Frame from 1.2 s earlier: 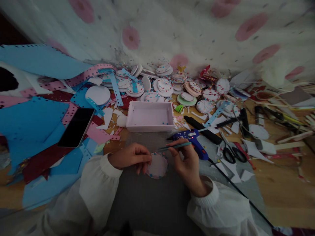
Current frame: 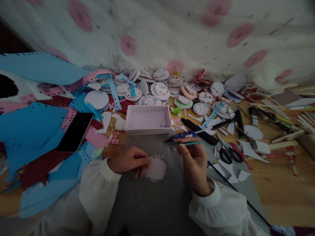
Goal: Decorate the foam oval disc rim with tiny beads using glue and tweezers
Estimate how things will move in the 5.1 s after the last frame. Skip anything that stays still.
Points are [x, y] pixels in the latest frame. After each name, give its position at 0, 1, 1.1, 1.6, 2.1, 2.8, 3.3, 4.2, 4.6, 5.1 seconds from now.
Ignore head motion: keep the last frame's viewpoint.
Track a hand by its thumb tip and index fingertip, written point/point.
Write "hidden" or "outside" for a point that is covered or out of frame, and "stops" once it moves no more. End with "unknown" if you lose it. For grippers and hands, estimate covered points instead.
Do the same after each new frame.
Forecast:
teal tweezers: [186, 144] [171, 134] [168, 133] [168, 133] [183, 145] [173, 147] [173, 148] [189, 145] [178, 146] [175, 146]
left hand: [154, 160]/[147, 170] [136, 142]/[137, 139] [136, 142]/[137, 138] [137, 143]/[137, 138] [138, 141]/[136, 127] [148, 150]/[152, 148] [149, 150]/[152, 150] [147, 149]/[150, 151] [149, 148]/[153, 150] [150, 150]/[153, 152]
right hand: [180, 145]/[181, 143] [166, 132]/[167, 134] [162, 130]/[163, 132] [160, 131]/[162, 132] [173, 143]/[180, 144] [167, 147]/[173, 147] [167, 148]/[172, 147] [179, 144]/[185, 144] [172, 145]/[178, 144] [170, 145]/[174, 145]

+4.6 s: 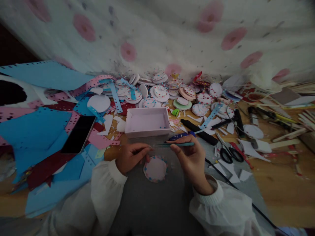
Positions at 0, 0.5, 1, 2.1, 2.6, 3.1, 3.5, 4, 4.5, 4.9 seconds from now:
teal tweezers: [177, 146] [174, 146] [177, 145] [136, 163] [138, 166] [139, 168] stops
blue hot glue gun: [186, 136] [186, 136] [186, 136] [187, 138] [188, 133] [177, 140] [176, 140] [176, 140] [176, 140] [183, 137]
left hand: [149, 148]/[153, 150] [150, 151]/[154, 153] [150, 151]/[154, 152] [144, 150]/[139, 160] [145, 152]/[141, 163] [146, 155]/[138, 164] stops
right hand: [171, 144]/[176, 144] [169, 145]/[173, 145] [171, 144]/[176, 144] [184, 143]/[193, 141] [179, 141]/[185, 133] [177, 146]/[178, 139] [177, 147]/[177, 138] [178, 147]/[177, 140] [178, 147]/[177, 140] [181, 143]/[188, 137]

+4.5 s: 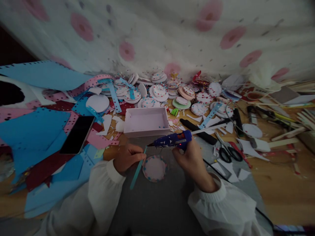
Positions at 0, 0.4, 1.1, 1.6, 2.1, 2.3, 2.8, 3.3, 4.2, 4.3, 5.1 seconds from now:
teal tweezers: [138, 168] [138, 168] [146, 162] [187, 148] [175, 145] [173, 147] [169, 148] [170, 148] [194, 138] [193, 137] [169, 134]
blue hot glue gun: [175, 140] [182, 136] stops
left hand: [146, 154]/[137, 165] [145, 154]/[139, 164] [146, 145]/[145, 159] [146, 146]/[146, 158] [153, 164]/[145, 172] [151, 161]/[143, 169] [151, 161]/[143, 169] [151, 162]/[143, 169] [137, 143]/[140, 136] [139, 142]/[140, 129] [143, 146]/[143, 141]
right hand: [177, 146]/[176, 139] [180, 143]/[187, 137] [155, 170]/[146, 170] [178, 147]/[179, 147] [172, 145]/[173, 144] [170, 145]/[172, 145] [168, 147]/[169, 147] [168, 146]/[169, 147] [187, 135]/[190, 134] [187, 136]/[190, 134] [162, 132]/[161, 133]

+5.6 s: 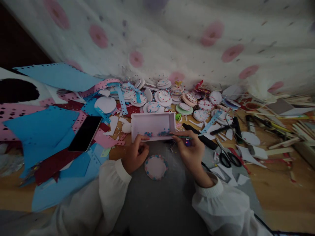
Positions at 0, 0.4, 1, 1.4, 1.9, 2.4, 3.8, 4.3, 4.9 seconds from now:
teal tweezers: [180, 136] [181, 143] [177, 146] [191, 143] [178, 146] [179, 145] [174, 147] [169, 153] [159, 155]
left hand: [148, 147]/[149, 141] [147, 147]/[149, 139] [148, 147]/[149, 139] [147, 145]/[149, 134] [151, 150]/[153, 145] [147, 146]/[150, 147] [152, 146]/[154, 148] [151, 145]/[153, 146] [154, 147]/[155, 151]
right hand: [173, 135]/[173, 135] [176, 140]/[175, 140] [174, 143]/[172, 143] [183, 140]/[185, 141] [172, 146]/[174, 146] [174, 144]/[176, 144] [170, 148]/[171, 146] [168, 154]/[167, 152] [167, 168]/[159, 164]

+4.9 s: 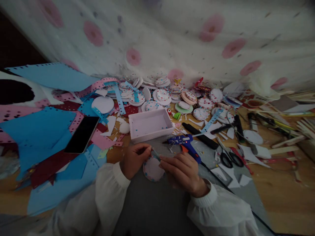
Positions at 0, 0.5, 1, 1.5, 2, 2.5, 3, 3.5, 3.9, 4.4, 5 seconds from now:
teal tweezers: [157, 157] [161, 165] [177, 149] [178, 148] [162, 152] [150, 158] [139, 162] [140, 164] [141, 166] [141, 167] [143, 164]
blue hot glue gun: [184, 142] [184, 142] [184, 142] [184, 142] [184, 142] [181, 141] [183, 142] [195, 133] [183, 140] stops
left hand: [152, 148]/[153, 151] [148, 143]/[149, 146] [153, 147]/[155, 151] [154, 148]/[156, 155] [155, 150]/[159, 156] unknown
right hand: [165, 169]/[157, 166] [167, 173]/[161, 173] [175, 147]/[176, 148] [175, 145]/[177, 147] [172, 160]/[168, 161] [182, 144]/[184, 146] [181, 150]/[190, 145] [189, 145]/[195, 145] [183, 149]/[184, 143] [182, 149]/[183, 141] [180, 147]/[185, 144]

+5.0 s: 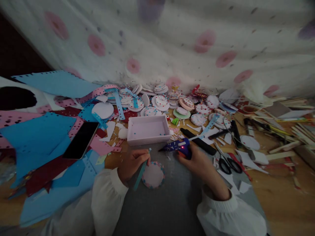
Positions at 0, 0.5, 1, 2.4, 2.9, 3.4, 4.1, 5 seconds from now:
teal tweezers: [142, 170] [146, 166] [165, 165] [170, 161] [169, 162] [170, 161] [192, 150] [157, 142]
left hand: [149, 155]/[147, 167] [147, 149]/[151, 159] unknown
right hand: [179, 153]/[183, 150] [157, 167]/[147, 164] [164, 164]/[158, 160] [165, 161]/[165, 163] [163, 162]/[164, 164] [164, 162]/[164, 163] [183, 148]/[190, 148] [152, 141]/[153, 144]

